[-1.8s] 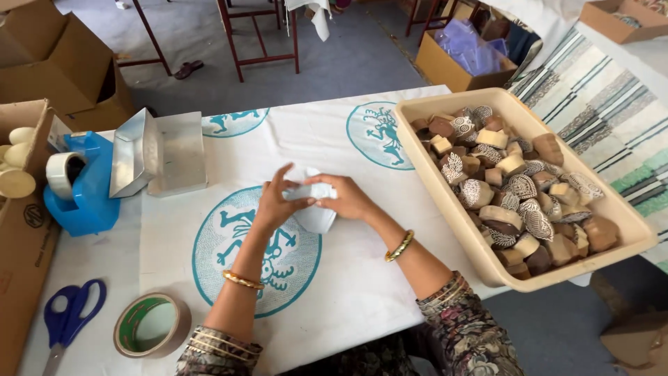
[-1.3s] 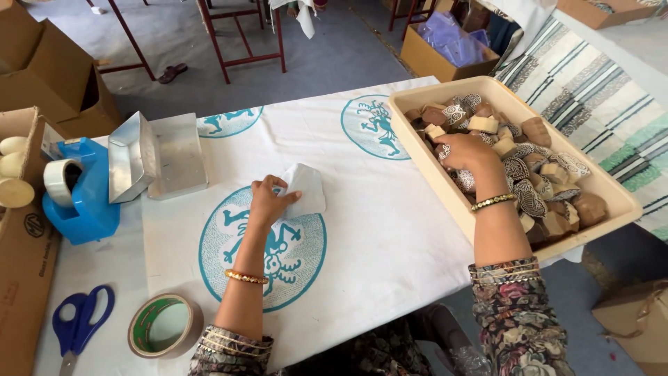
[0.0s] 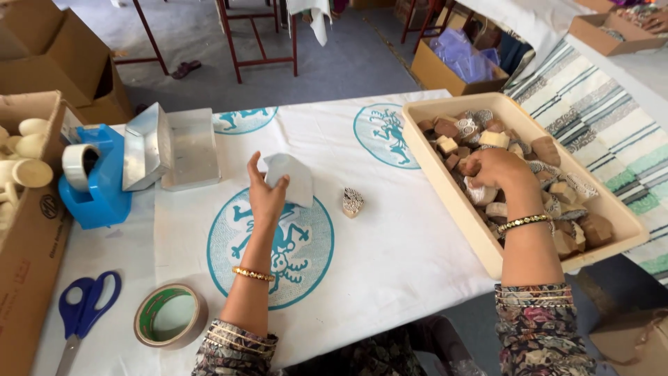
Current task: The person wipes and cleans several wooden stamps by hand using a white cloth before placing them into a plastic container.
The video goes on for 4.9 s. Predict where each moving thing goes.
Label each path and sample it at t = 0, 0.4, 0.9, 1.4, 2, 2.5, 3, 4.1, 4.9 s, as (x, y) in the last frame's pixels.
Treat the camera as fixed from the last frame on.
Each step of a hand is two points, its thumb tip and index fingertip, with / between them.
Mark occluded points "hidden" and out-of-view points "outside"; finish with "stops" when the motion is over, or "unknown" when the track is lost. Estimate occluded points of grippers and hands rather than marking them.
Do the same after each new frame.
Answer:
white wiping cloth: (291, 179) (255, 155) (246, 161) (324, 162) (297, 191) (297, 179) (314, 176) (324, 185) (317, 176)
larger round carved wooden stamp: (480, 190) (340, 204) (306, 209) (306, 209) (288, 204) (285, 204) (299, 198) (311, 191) (303, 185)
left hand: (285, 179)/(258, 151) (255, 165)/(235, 140) (242, 167)/(218, 147) (315, 173)/(303, 146) (299, 218)/(280, 173) (305, 192)/(301, 176) (311, 189)/(300, 173) (322, 192)/(316, 186) (313, 190)/(299, 180)
right hand: (472, 187)/(472, 163) (336, 196)/(321, 185) (340, 222)/(324, 191) (314, 193)/(315, 143) (321, 208)/(296, 185) (307, 191)/(297, 171) (317, 188)/(307, 186) (327, 181)/(311, 168) (320, 184)/(314, 162)

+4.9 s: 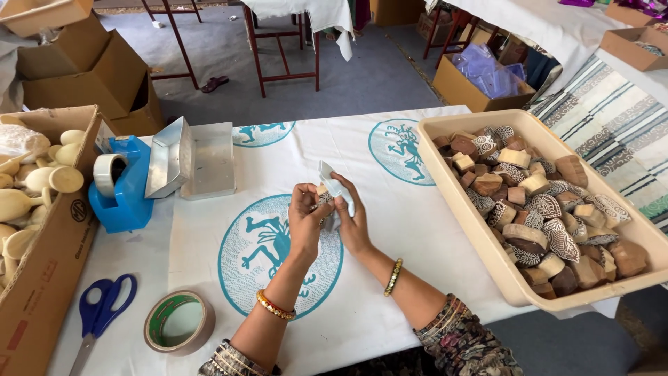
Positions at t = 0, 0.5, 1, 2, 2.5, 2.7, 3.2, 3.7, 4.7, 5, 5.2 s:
white wiping cloth: (336, 188) (325, 190) (357, 184) (321, 188) (313, 191) (334, 187) (344, 193) (335, 195) (318, 193) (337, 197) (330, 196)
larger round carved wooden stamp: (323, 196) (313, 198) (311, 219) hidden hidden (322, 198) (330, 197) (318, 199) (301, 201) (324, 204) (310, 190)
left hand: (331, 202)/(319, 191) (327, 205)/(317, 180) (320, 205)/(307, 190) (333, 211)/(324, 187) (323, 211)/(306, 181) (333, 206)/(324, 184) (337, 208)/(329, 181) (334, 206)/(322, 186) (311, 205)/(300, 186) (334, 202)/(316, 196) (318, 192)/(299, 174)
right hand: (339, 196)/(334, 175) (330, 200)/(325, 180) (356, 182)/(353, 173) (333, 204)/(321, 180) (325, 208)/(316, 179) (336, 197)/(327, 168) (350, 192)/(339, 173) (334, 200)/(335, 184) (319, 210)/(317, 186) (333, 197)/(323, 187) (329, 200)/(325, 181)

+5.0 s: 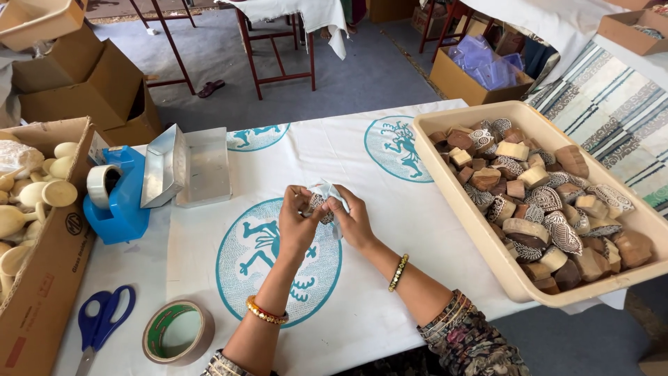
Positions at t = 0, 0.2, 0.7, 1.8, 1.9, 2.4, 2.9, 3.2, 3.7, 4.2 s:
white wiping cloth: (332, 198) (324, 198) (323, 200) (340, 193) (331, 193) (334, 189) (303, 197) (330, 198) (317, 191) (299, 220)
larger round carved wooden stamp: (318, 206) (303, 193) (303, 194) (327, 202) (316, 196) hidden hidden hidden hidden (270, 193)
left hand: (329, 204)/(311, 197) (311, 194)/(292, 176) (318, 197)/(302, 177) (342, 206)/(325, 190) (334, 203)/(309, 185) (317, 208)/(323, 190) (298, 203)/(322, 191) (330, 206)/(335, 195) (306, 194)/(310, 183) (257, 191)/(261, 181)
right hand: (328, 198)/(317, 188) (323, 202)/(319, 182) (325, 205)/(322, 177) (353, 180)/(326, 171) (347, 188)/(321, 188) (318, 208)/(309, 186) (305, 221)/(289, 198) (343, 188)/(321, 178) (319, 204)/(321, 174) (308, 224)/(298, 218)

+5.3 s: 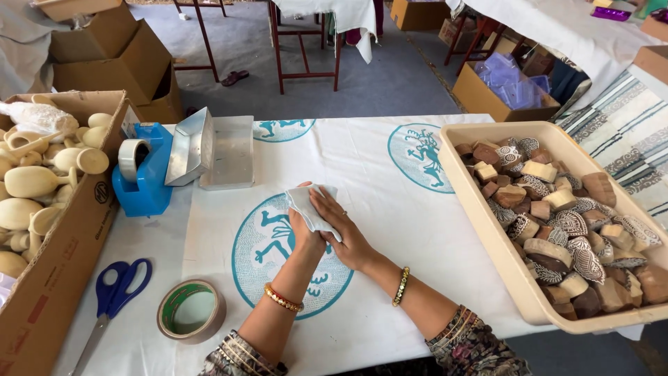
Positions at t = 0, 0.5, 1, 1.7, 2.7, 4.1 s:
white wiping cloth: (310, 206) (329, 182) (360, 186) (355, 184) (348, 192) (345, 195)
small carved wooden stamp: hidden hidden (353, 202) (341, 203) (327, 199) (325, 190)
left hand: (304, 194)/(310, 186) (336, 200)/(322, 187) (355, 202)/(351, 184) (357, 208)/(349, 191) (340, 196)/(331, 190) (331, 193)/(316, 172)
right hand: (317, 228)/(310, 196) (346, 206)/(333, 182) (368, 189)/(359, 195) (362, 194)/(350, 195) (349, 201)/(342, 189) (346, 207)/(344, 183)

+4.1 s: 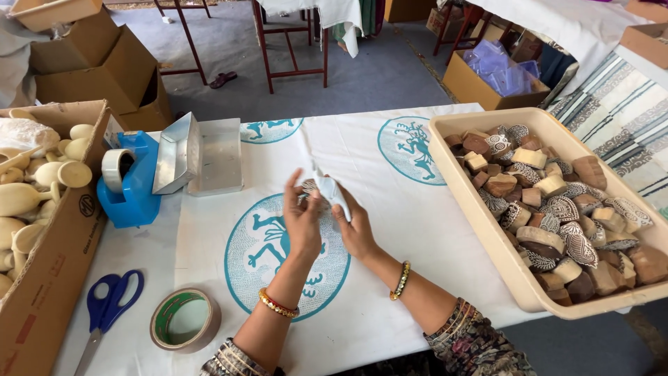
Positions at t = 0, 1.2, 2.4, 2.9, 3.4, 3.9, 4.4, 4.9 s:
white wiping cloth: (333, 193) (337, 184) (338, 185) (337, 183) (339, 186) (341, 189) (342, 179) (334, 203)
small carved wooden stamp: (312, 189) (323, 204) (337, 212) (325, 204) (328, 207) (318, 213) stops
left hand: (319, 192)/(302, 171) (348, 203)/(338, 192) (342, 202)/(327, 206) (338, 205)/(331, 190) (331, 195)/(331, 193) (306, 224)/(305, 195) (348, 236)/(337, 190) (332, 223)/(319, 188)
right hand: (334, 205)/(332, 181) (346, 191)/(342, 170) (348, 188)/(340, 171) (341, 192)/(339, 171) (340, 190)/(337, 175) (344, 193)/(341, 177) (350, 187)/(345, 169) (342, 218)/(333, 214)

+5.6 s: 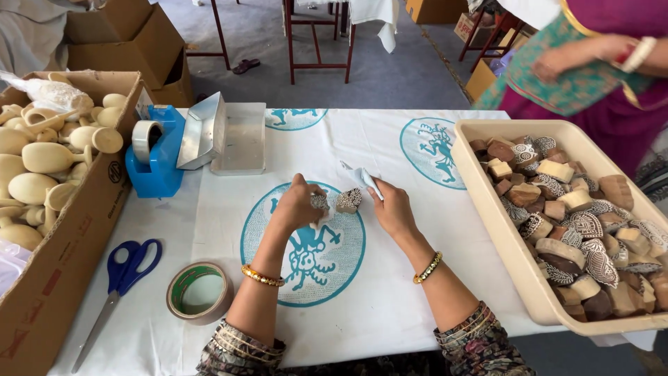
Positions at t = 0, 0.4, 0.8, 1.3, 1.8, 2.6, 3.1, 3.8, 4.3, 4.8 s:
white wiping cloth: (363, 179) (373, 175) (348, 186) (361, 176) (363, 174) (355, 188) (364, 187) (351, 185) (368, 174) (373, 174)
larger round carved wooden stamp: (318, 203) (355, 181) (349, 182) (342, 183) (342, 182) (333, 183) (324, 174) (320, 176) (316, 178) (302, 203)
left hand: (325, 222)/(325, 192) (357, 193)/(353, 162) (328, 178)/(335, 163) (341, 178)/(343, 163) (353, 190)/(342, 170) (343, 186)/(334, 169) (308, 169)/(318, 153) (350, 196)/(350, 178) (325, 176)/(314, 162) (356, 203)/(342, 185)
right hand: (370, 190)/(369, 177) (364, 191)/(361, 170) (347, 198)/(350, 169) (363, 187)/(354, 183) (356, 193)/(352, 195) (357, 195)/(350, 191) (362, 193)/(352, 194) (354, 204)/(346, 177) (370, 180)/(367, 174) (378, 178)/(377, 163)

